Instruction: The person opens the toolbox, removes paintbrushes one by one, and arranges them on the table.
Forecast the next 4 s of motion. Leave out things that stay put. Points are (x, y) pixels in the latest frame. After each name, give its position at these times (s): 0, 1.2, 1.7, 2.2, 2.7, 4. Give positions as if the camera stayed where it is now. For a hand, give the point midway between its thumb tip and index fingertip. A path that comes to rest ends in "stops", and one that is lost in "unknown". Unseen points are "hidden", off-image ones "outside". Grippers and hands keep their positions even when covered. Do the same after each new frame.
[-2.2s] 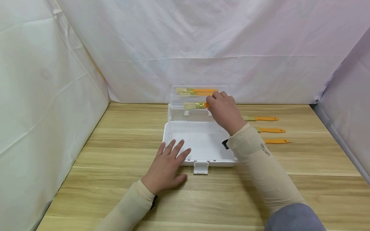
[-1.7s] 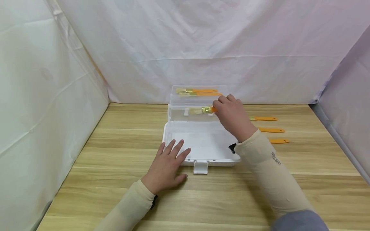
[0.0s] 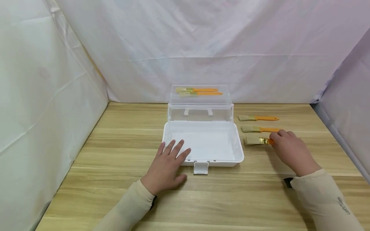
orange-handled paintbrush: (269, 141) (270, 153) stops
right hand: (274, 145) (274, 155) (274, 155) (274, 155) (265, 141) unknown

